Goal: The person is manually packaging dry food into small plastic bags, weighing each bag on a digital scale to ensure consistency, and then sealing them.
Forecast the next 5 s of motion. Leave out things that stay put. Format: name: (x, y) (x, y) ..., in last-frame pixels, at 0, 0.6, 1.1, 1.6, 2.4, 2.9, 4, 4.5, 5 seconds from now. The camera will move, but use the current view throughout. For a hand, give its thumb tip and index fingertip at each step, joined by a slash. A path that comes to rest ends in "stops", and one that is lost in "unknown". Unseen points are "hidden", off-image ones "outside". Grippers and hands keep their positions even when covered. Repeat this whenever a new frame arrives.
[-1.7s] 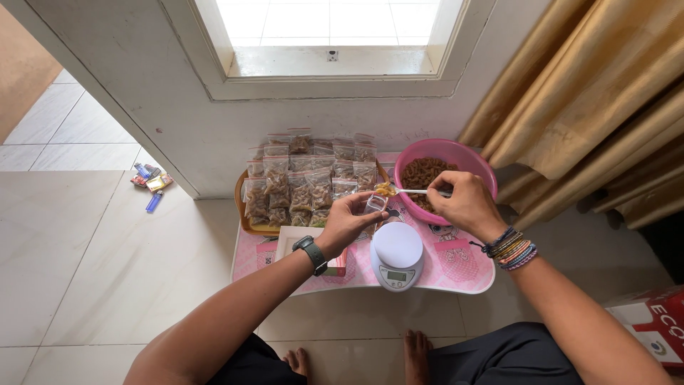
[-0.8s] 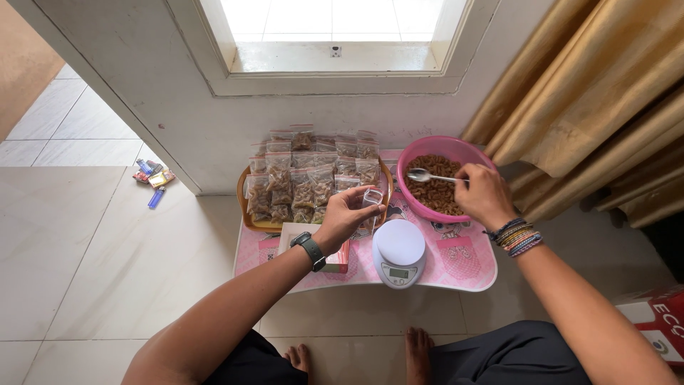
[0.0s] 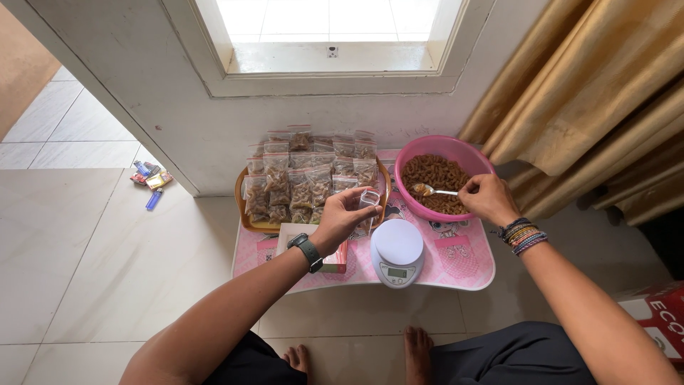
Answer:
metal spoon: (448, 192) (416, 190) (407, 197) (461, 179) (449, 192) (415, 189) (449, 200) (449, 192) (414, 192)
right hand: (465, 195)/(463, 196) (434, 193)/(431, 193) (422, 199)/(423, 197) (472, 181)/(473, 180) (466, 194)/(465, 196) (433, 192)/(431, 189) (453, 201)/(453, 204) (465, 195)/(465, 196) (430, 196)/(429, 195)

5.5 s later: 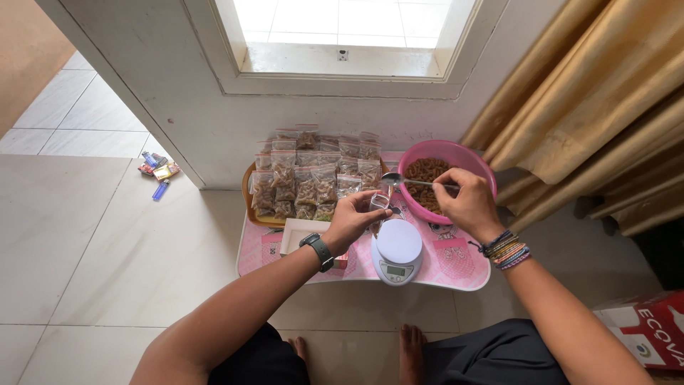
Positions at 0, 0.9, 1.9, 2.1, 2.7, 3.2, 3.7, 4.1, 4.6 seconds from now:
metal spoon: (421, 183) (450, 204) (453, 189) (447, 191) (424, 204) (423, 205) (447, 188) (466, 197) (432, 176)
left hand: (391, 216)/(383, 192) (387, 212)/(378, 187) (388, 211)/(379, 186) (390, 214)/(382, 188) (394, 228)/(391, 199) (395, 229)/(391, 200) (388, 204)/(386, 190) (384, 214)/(386, 193) (386, 218)/(391, 207)
right hand: (437, 189)/(435, 185) (463, 206)/(461, 205) (472, 193)/(473, 195) (462, 192)/(465, 194) (437, 205)/(443, 204) (437, 205)/(444, 205) (460, 191)/(466, 193) (476, 201)/(476, 201) (451, 183)/(448, 179)

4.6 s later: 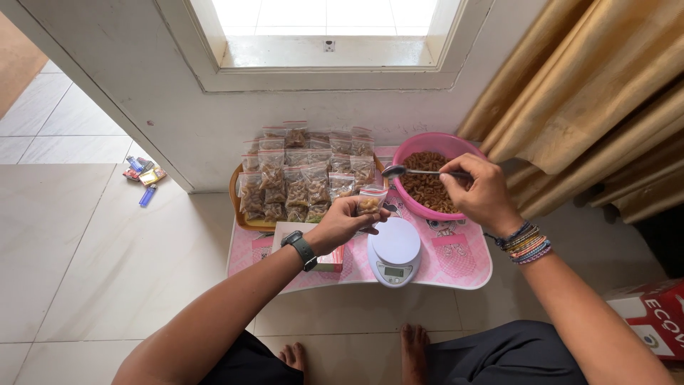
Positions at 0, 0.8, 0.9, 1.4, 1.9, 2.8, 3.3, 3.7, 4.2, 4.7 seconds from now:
metal spoon: (424, 172) (410, 195) (410, 197) (411, 194) (412, 195) (412, 198) (414, 195) (414, 192) (454, 183) (463, 197)
left hand: (379, 217)/(384, 205) (381, 223)/(385, 213) (381, 223)/(386, 217) (379, 216)/(382, 216) (382, 219)/(384, 217) (381, 217)/(383, 225) (382, 222)/(385, 217) (382, 225)/(384, 214) (373, 218)/(380, 193) (377, 222)/(383, 196)
right hand: (444, 178)/(441, 174) (423, 195)/(425, 194) (425, 197)/(427, 195) (429, 195)/(430, 193) (429, 198)/(433, 196) (426, 198)/(431, 196) (428, 197)/(434, 195) (430, 194)/(434, 191) (467, 187)/(471, 189) (461, 194)/(465, 191)

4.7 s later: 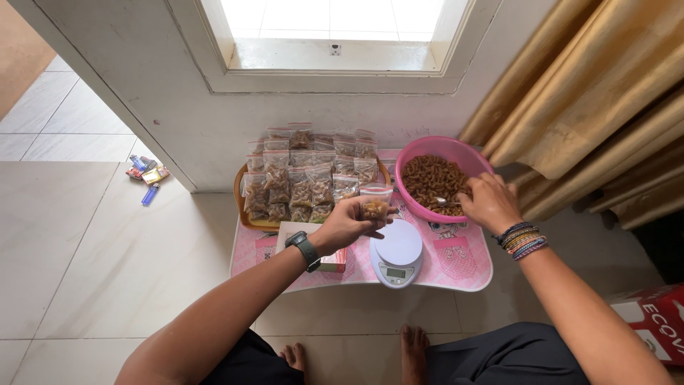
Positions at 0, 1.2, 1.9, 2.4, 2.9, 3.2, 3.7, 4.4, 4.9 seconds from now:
small clear zip bag: (375, 204) (401, 236) stops
left hand: (381, 223)/(387, 197) (372, 223)/(375, 186) (355, 258)/(367, 206) (342, 266)/(360, 216) (343, 260)/(356, 213) stops
right hand: (464, 197)/(467, 194) (409, 229)/(402, 221) (421, 222)/(411, 209) (452, 193)/(449, 189) (457, 207)/(456, 203) (457, 207)/(455, 204) (456, 207)/(454, 205) (455, 209)/(454, 212) (449, 208)/(447, 207)

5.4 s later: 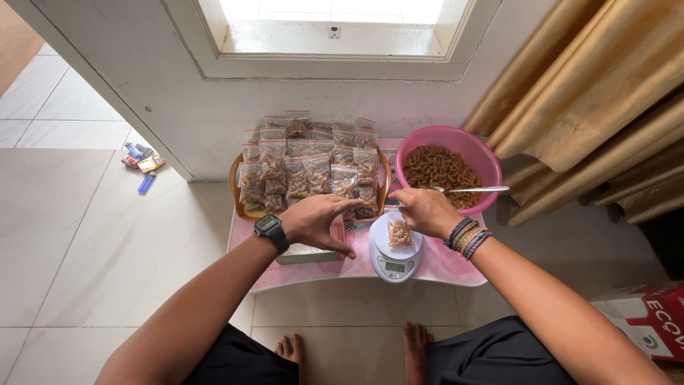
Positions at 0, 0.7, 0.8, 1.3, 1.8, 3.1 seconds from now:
small clear zip bag: (399, 230) (381, 216) (381, 215) (380, 209) (378, 208) (381, 219)
left hand: (349, 257)/(360, 201) (390, 236)/(389, 195) (390, 228)/(392, 210) (387, 208)/(390, 207) (389, 216)/(390, 207) (388, 220)/(391, 215)
right hand: (405, 210)/(397, 202) (398, 213)/(379, 199) (394, 210)/(378, 196) (402, 207)/(399, 195) (394, 203)/(397, 202) (382, 210)/(382, 209)

